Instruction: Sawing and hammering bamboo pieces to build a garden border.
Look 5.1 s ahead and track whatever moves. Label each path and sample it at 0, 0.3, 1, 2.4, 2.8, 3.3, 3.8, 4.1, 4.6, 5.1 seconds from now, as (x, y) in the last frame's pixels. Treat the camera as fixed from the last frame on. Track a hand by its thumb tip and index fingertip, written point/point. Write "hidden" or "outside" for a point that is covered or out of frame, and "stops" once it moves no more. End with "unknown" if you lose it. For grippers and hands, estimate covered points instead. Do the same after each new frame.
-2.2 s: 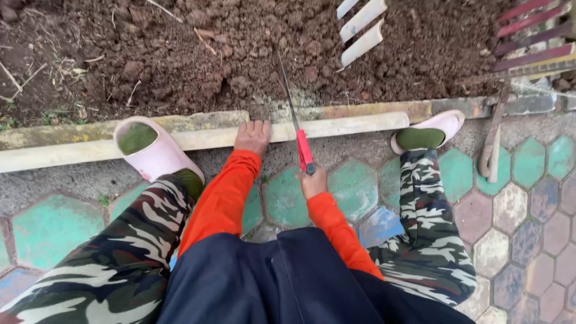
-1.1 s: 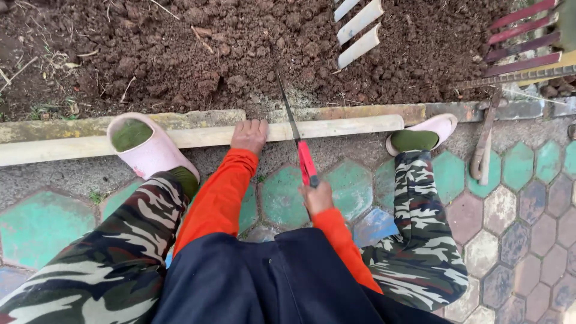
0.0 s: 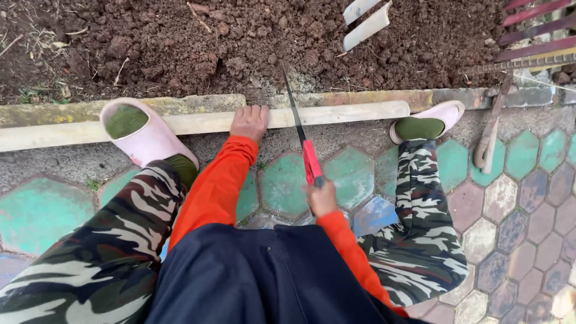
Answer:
red-handled hand saw: (303, 139) (302, 136) (297, 119) (301, 134) (302, 143) (303, 147) (302, 140) (300, 141) (302, 151) (302, 147)
right hand: (304, 184)/(308, 186) (303, 185)/(309, 185) (299, 167)/(303, 172) (304, 178)/(307, 179) (302, 192)/(306, 192) (304, 194)/(308, 195) (305, 186)/(307, 187) (302, 192)/(306, 194) stops

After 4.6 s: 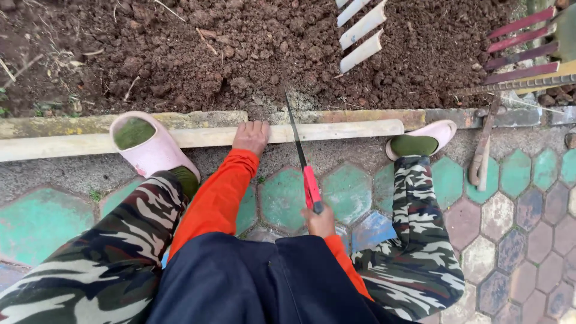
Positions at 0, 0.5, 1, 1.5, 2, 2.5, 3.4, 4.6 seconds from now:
red-handled hand saw: (303, 161) (303, 157) (302, 155) (303, 156) (301, 141) (299, 141) (303, 151) (300, 139)
right hand: (303, 203)/(308, 205) (305, 200)/(307, 202) (303, 202)/(307, 206) (303, 204)/(307, 207) (301, 184)/(304, 187) (299, 186)/(303, 188) (305, 196)/(306, 197) (299, 185)/(303, 186)

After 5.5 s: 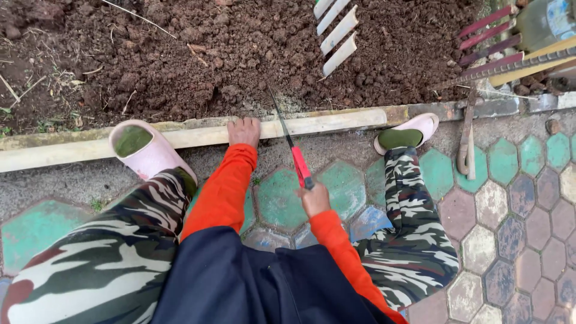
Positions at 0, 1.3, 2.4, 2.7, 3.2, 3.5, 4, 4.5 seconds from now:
red-handled hand saw: (292, 145) (294, 152) (282, 118) (293, 148) (292, 147) (289, 137) (292, 144) (290, 145)
right hand: (297, 188)/(303, 189) (299, 196)/(305, 199) (291, 165)/(293, 166) (296, 189)/(300, 191) (297, 189)/(300, 191) (294, 182)/(299, 184) (296, 187)/(299, 189) (293, 185)/(295, 185)

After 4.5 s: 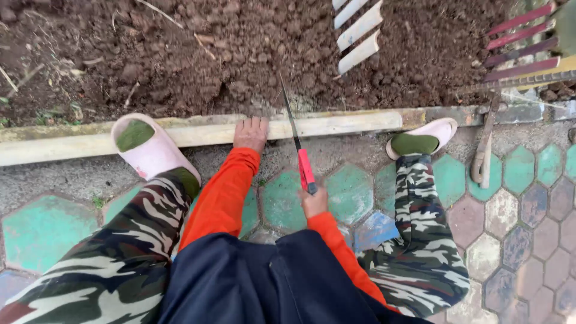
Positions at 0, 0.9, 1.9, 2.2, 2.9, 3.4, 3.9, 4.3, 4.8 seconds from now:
red-handled hand saw: (299, 148) (293, 129) (289, 123) (290, 124) (296, 136) (296, 138) (304, 154) (294, 134) (296, 141)
left hand: (261, 126)/(262, 120) (258, 128)/(260, 122) (281, 149)/(266, 115) (274, 139)/(266, 113) (280, 148)/(262, 122) (282, 134)/(260, 120) (280, 132)/(259, 119) (279, 131)/(259, 121) (276, 126)/(260, 119)
right hand: (300, 189)/(303, 190) (298, 176)/(301, 181) (295, 173)/(300, 173) (295, 173)/(298, 173) (302, 188)/(304, 191) (299, 188)/(305, 191) (308, 206)/(313, 208) (299, 185)/(303, 189) (302, 188)/(306, 193)

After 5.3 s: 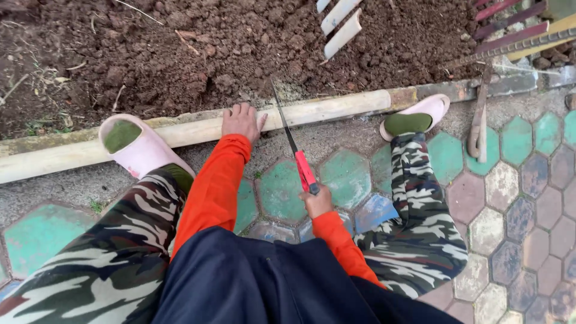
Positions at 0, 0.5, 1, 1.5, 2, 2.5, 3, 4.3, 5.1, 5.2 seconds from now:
red-handled hand saw: (295, 150) (286, 139) (341, 146) (333, 176) (327, 193) stops
long split bamboo strip: (196, 131) (188, 124) (186, 125) (188, 129) (191, 133) (196, 136) (230, 122) (208, 125) (190, 128) (193, 127)
wooden-handled hammer: (483, 122) (483, 122) (483, 122) (483, 122) (483, 122) (483, 122) (483, 122) (486, 122) (332, 139) (350, 130)
rusty machete with curved handle: (479, 111) (479, 111) (479, 111) (479, 111) (479, 111) (479, 111) (459, 103) (441, 103) stops
left hand: (266, 117)/(251, 112) (242, 111)/(243, 104) (247, 111)/(238, 104) (249, 114)/(235, 114) (247, 116)/(233, 115) (242, 121)/(228, 115) (235, 112)/(219, 101) (256, 119)/(241, 100) (245, 134)/(232, 101) (246, 135)/(234, 101)
right hand: (301, 192)/(305, 193) (290, 186)/(298, 182) (317, 182)/(320, 187) (319, 203)/(314, 208) (316, 213)/(309, 213) (475, 135)/(462, 138) (460, 130)/(468, 126) (464, 149)/(463, 154) (330, 170)/(330, 179) (342, 165)/(339, 174)

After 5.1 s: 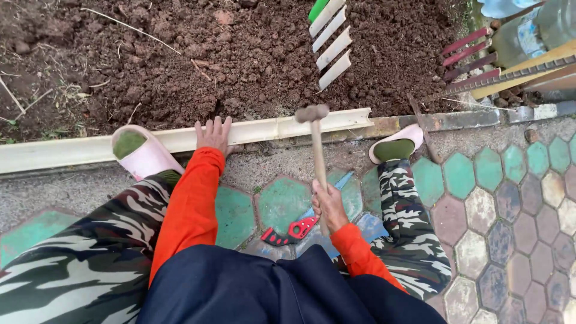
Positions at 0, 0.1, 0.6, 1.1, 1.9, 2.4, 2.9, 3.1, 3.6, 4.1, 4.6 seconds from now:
long split bamboo strip: (186, 140) (189, 139) (186, 137) (187, 139) (183, 139) (168, 138) (161, 143) (168, 141) (174, 147) (181, 141) (176, 145)
wooden-handled hammer: (318, 153) (334, 144) (329, 141) (297, 151) (329, 173) (347, 174) (328, 176) (330, 175) (322, 170) (319, 162) (327, 172)
left hand: (239, 148)/(228, 116) (240, 149)/(230, 117) (236, 147)/(229, 116) (238, 150)/(231, 117) (230, 155)/(227, 123) (217, 142)/(218, 125) (218, 146)/(220, 129) (224, 145)/(224, 126) (241, 148)/(220, 131) (252, 147)/(227, 133) (249, 148)/(232, 131)
right hand: (315, 182)/(315, 192) (326, 177)/(323, 187) (327, 166)/(323, 181) (299, 170)/(299, 185) (324, 190)/(316, 206) (333, 189)/(325, 204) (316, 194)/(313, 209) (316, 192)/(314, 207) (310, 189)/(310, 203) (308, 183)/(307, 195) (313, 195)/(311, 208)

